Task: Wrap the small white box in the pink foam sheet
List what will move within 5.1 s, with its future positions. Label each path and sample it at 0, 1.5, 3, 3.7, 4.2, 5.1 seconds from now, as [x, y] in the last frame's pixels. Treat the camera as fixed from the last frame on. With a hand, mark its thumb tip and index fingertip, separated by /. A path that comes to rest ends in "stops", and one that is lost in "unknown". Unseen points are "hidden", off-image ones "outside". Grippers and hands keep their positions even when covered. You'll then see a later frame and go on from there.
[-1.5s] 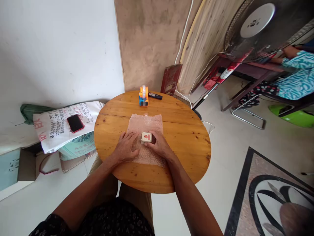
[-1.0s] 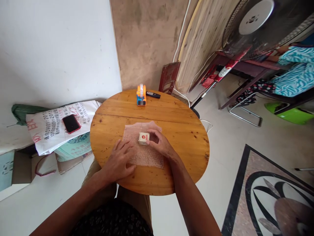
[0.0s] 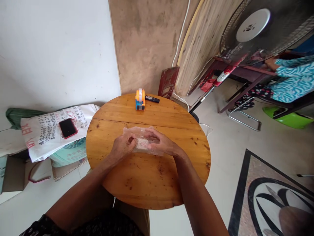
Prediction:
left hand: [133, 140]/[135, 141] [137, 142]/[132, 143] [139, 143]/[138, 140] [131, 144]/[131, 142] [130, 144]/[125, 138] [126, 143]/[123, 145]
right hand: [147, 146]/[144, 131] [147, 142]/[151, 145] [144, 143]/[142, 143] stops

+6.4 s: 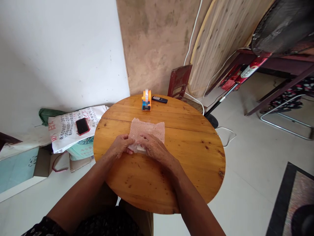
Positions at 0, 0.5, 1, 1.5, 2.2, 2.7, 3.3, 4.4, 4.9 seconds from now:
pink foam sheet: [146, 136] [150, 135] [151, 136] [151, 140] [150, 137] [145, 135] [146, 135] [147, 139] [147, 138]
left hand: [137, 140]/[133, 142] [139, 145]/[140, 146] [142, 146]/[143, 147] [141, 146]/[142, 148] [142, 147]/[147, 148] [141, 146]/[147, 138] [144, 145]/[147, 137] [145, 148]/[151, 145] [145, 148]/[150, 145]
right hand: [145, 145]/[136, 144] [148, 144]/[142, 131] [148, 143]/[144, 131] [163, 150]/[168, 147] [155, 145]/[159, 134] [147, 146]/[151, 132] [152, 149]/[148, 132] [150, 128]/[152, 122] [149, 125]/[150, 127]

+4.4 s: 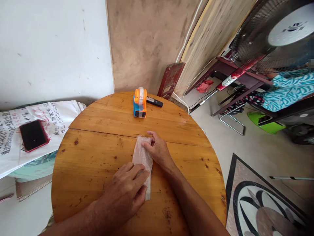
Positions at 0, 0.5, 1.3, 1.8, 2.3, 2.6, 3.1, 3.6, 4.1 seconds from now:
small white box: hidden hidden hidden [137, 178] [139, 183] [137, 188] [133, 189] [135, 189] [137, 192]
pink foam sheet: [142, 163] [143, 162] [141, 162] [140, 172] [142, 185] [140, 189] stops
left hand: [142, 183]/[150, 178] [141, 182]/[148, 177] [141, 178]/[146, 172] [137, 176]/[134, 171] [134, 175]/[135, 170] [134, 179]/[134, 182] [130, 185]/[134, 183] [128, 190]/[136, 173] [134, 186]/[144, 177]
right hand: [144, 143]/[146, 132] [144, 141]/[145, 144] [142, 143]/[142, 148] [145, 156]/[144, 162] [145, 196]/[138, 200] [141, 201]/[134, 203] [137, 202]/[130, 204] [135, 208]/[127, 206] [142, 226]/[130, 222]

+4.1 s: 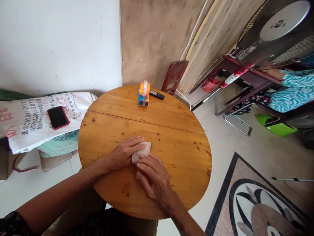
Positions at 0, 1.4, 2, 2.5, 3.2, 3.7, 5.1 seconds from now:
small white box: [140, 154] [143, 139] [145, 143] [145, 149] [145, 144] [147, 147] [141, 142]
pink foam sheet: [141, 153] [143, 135] [145, 139] [146, 145] [144, 141] [146, 144] [140, 142]
left hand: [138, 153]/[146, 147] [145, 131]/[146, 136] [147, 142]/[151, 135] [148, 148]/[152, 143] [150, 140]/[150, 137] [148, 141]/[149, 137] [144, 135]/[143, 136]
right hand: [143, 173]/[135, 166] [142, 138]/[148, 120] [158, 131]/[156, 126] [154, 133]/[152, 133] [151, 135]/[147, 137] [153, 133]/[151, 134] [148, 143]/[143, 141]

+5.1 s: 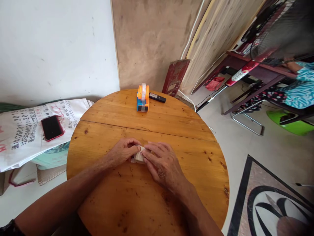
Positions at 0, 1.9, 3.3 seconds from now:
small white box: [140, 155] [146, 152] [146, 152]
left hand: [142, 148]/[142, 148] [56, 128]/[41, 126] unknown
right hand: [147, 158]/[141, 155] [158, 136]/[158, 132] [158, 137]/[158, 133]

